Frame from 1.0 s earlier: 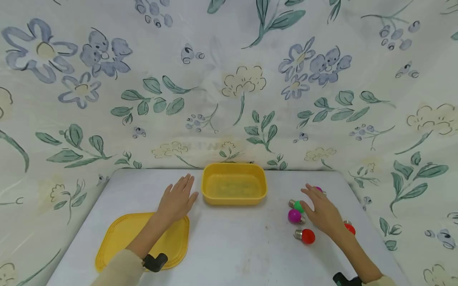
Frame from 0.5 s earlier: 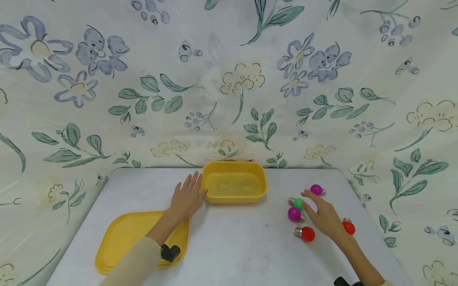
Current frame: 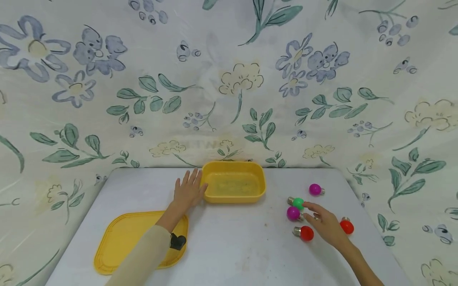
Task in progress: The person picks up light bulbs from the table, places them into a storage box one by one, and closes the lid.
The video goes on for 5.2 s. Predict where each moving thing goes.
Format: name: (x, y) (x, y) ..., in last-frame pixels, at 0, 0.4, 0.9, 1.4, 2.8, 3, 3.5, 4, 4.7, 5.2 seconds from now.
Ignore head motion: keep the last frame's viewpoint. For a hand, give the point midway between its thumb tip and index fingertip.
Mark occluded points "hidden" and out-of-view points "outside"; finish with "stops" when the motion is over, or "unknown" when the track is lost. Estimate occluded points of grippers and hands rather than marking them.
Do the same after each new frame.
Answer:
red light bulb: (305, 234) (305, 234) (305, 234) (305, 233) (291, 222) (285, 216) (263, 202) (244, 186) (229, 185) (221, 189)
right hand: (291, 208) (293, 220) (296, 231) (296, 233) (280, 220) (274, 214) (253, 200) (234, 185) (219, 183) (211, 187)

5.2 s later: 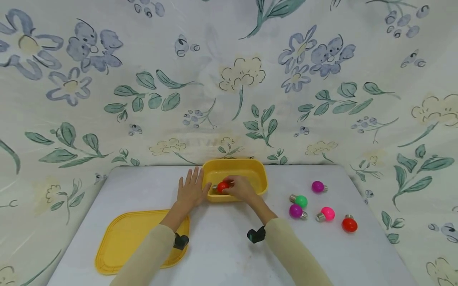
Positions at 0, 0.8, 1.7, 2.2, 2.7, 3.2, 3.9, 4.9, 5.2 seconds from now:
right hand: (212, 185) (211, 187) (211, 187) (220, 184) (238, 186) (263, 196) (284, 207) (283, 214) (283, 215)

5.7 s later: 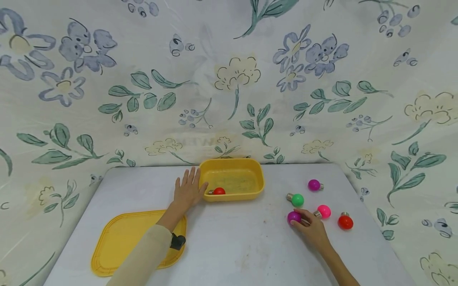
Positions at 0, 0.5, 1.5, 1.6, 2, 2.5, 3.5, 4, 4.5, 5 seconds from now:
purple light bulb: (295, 218) (289, 212) (253, 184) (251, 182) (242, 181) (237, 185) (234, 188) stops
right hand: (279, 213) (274, 208) (239, 181) (236, 179) (227, 178) (222, 182) (219, 186) (219, 187) (220, 184) (234, 179)

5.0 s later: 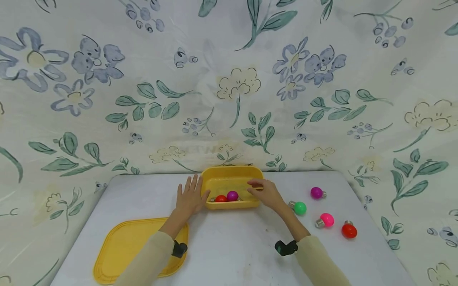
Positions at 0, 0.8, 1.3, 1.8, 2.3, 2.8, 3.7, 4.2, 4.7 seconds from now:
green light bulb: (298, 208) (298, 208) (298, 208) (299, 207) (299, 207) (299, 207) (279, 189) (263, 185) (251, 189)
right hand: (236, 186) (278, 197) (285, 201) (285, 204) (286, 206) (287, 205) (268, 188) (252, 183) (240, 188)

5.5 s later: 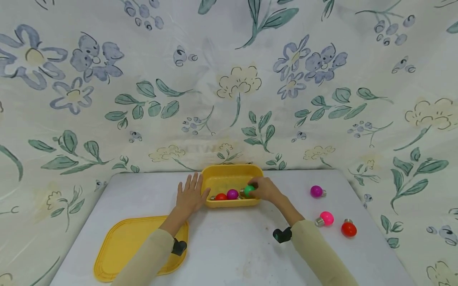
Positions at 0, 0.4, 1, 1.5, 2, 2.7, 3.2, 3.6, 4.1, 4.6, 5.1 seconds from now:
right hand: (236, 189) (236, 190) (237, 188) (249, 187) (271, 192) (304, 202) (313, 210) (312, 213) (312, 215) (314, 217) (310, 214)

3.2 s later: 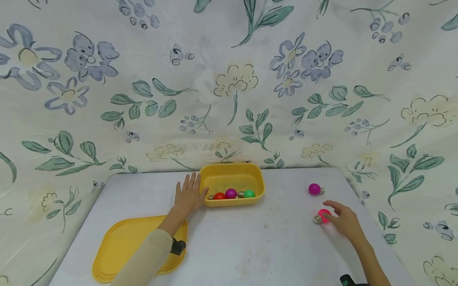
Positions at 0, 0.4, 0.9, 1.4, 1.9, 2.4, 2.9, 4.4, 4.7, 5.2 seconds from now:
pink light bulb: (323, 217) (323, 215) (323, 215) (325, 217) (321, 212) (307, 199) (288, 180) (229, 167) (224, 168) (220, 172)
right hand: (310, 208) (310, 211) (310, 213) (312, 215) (307, 211) (294, 198) (275, 181) (217, 167) (212, 168) (208, 171)

